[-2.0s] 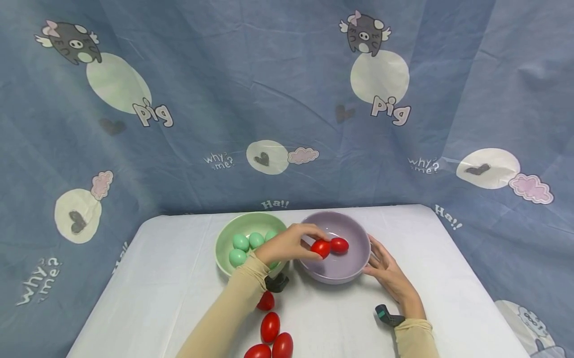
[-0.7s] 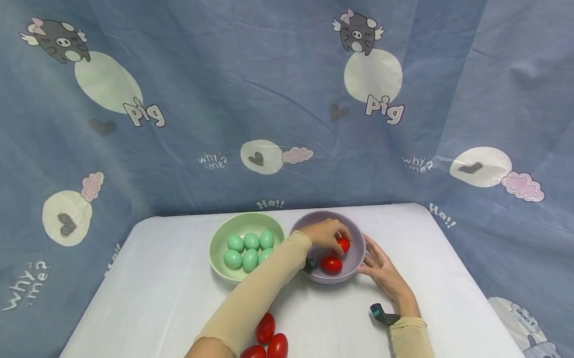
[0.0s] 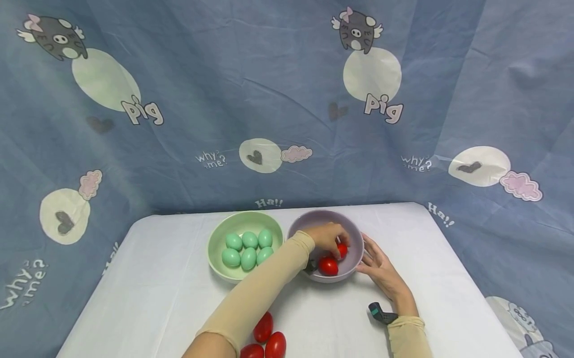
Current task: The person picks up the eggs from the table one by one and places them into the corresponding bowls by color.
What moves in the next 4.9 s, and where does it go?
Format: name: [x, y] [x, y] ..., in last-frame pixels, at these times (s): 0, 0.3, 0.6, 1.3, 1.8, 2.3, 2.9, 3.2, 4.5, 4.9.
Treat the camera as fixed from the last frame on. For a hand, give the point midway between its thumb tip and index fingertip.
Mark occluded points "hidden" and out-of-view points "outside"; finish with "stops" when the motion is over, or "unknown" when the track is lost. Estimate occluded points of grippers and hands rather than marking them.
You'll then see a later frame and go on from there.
red egg: [263, 327] [263, 327] [263, 327] [263, 327] [263, 327] [263, 327] [261, 328] [263, 329] [267, 320] [275, 306]
left hand: [336, 252] [336, 251] [336, 249] [324, 243] [300, 277] [266, 311] [260, 327] [261, 331] [265, 323] [272, 307]

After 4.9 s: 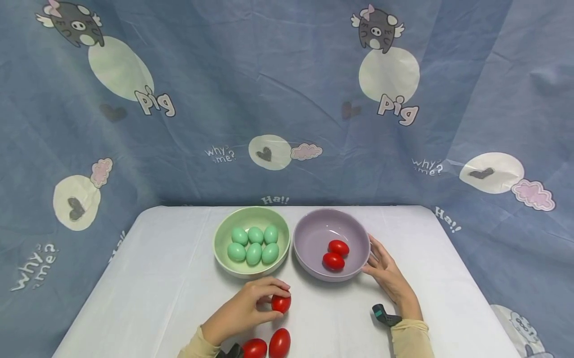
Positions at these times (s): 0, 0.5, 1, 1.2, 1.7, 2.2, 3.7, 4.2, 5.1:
red egg: [281, 302] [297, 283] [314, 264] [319, 254] [333, 240] [340, 235] [351, 246] stops
left hand: [278, 304] [295, 285] [312, 265] [318, 256] [331, 242] [337, 235] [346, 249] [347, 248] [335, 237]

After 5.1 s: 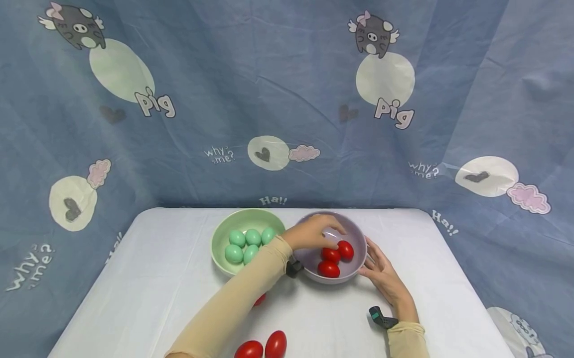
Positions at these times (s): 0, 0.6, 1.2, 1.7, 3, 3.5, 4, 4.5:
red egg: [275, 345] [275, 345] [275, 345] [275, 345] [276, 344] [277, 335] [283, 319] [291, 293]
left hand: [332, 239] [306, 261] [277, 309] [275, 340] [276, 343] [278, 336] [283, 319] [291, 293]

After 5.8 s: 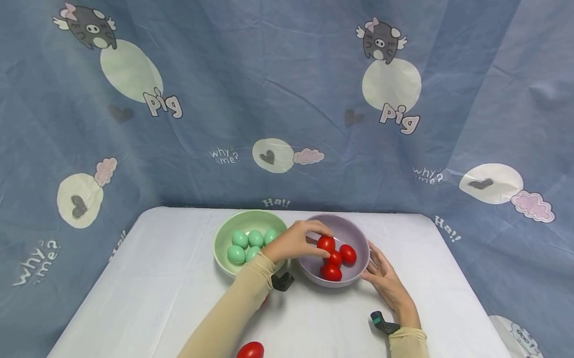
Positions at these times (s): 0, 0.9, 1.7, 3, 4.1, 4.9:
red egg: [326, 245] [339, 233] [332, 241] stops
left hand: [324, 246] [337, 232] [330, 240] [314, 237] [263, 325] [247, 353]

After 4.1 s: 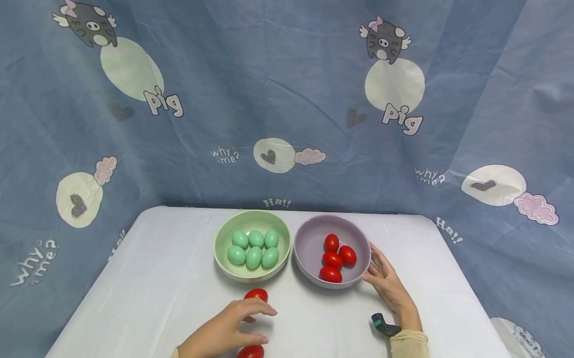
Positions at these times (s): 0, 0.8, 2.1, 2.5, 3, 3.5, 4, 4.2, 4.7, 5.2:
red egg: [251, 352] [250, 352] [264, 331] [278, 311] [290, 290] [309, 263] [328, 243] [335, 239] [347, 243] [354, 241]
left hand: [264, 327] [247, 354] [263, 331] [274, 311] [286, 290] [304, 262] [324, 243] [332, 240] [343, 242] [350, 241]

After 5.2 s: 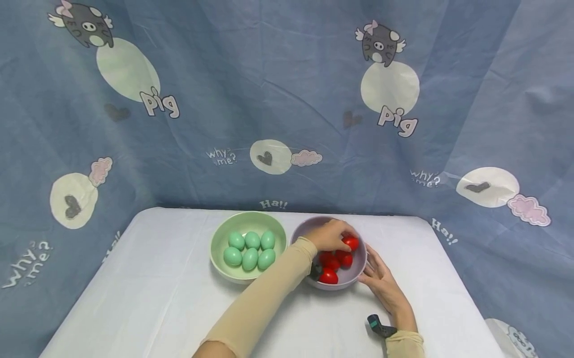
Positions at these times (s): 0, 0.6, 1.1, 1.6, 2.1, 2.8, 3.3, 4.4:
red egg: [350, 243] [347, 244] [346, 250] [341, 251] stops
red egg: [255, 302] [255, 302] [255, 302] [255, 302] [255, 302] [255, 302] [255, 302] [234, 309]
left hand: [346, 242] [342, 244] [341, 252] [337, 245] [324, 237] [293, 278] [266, 305] [237, 309]

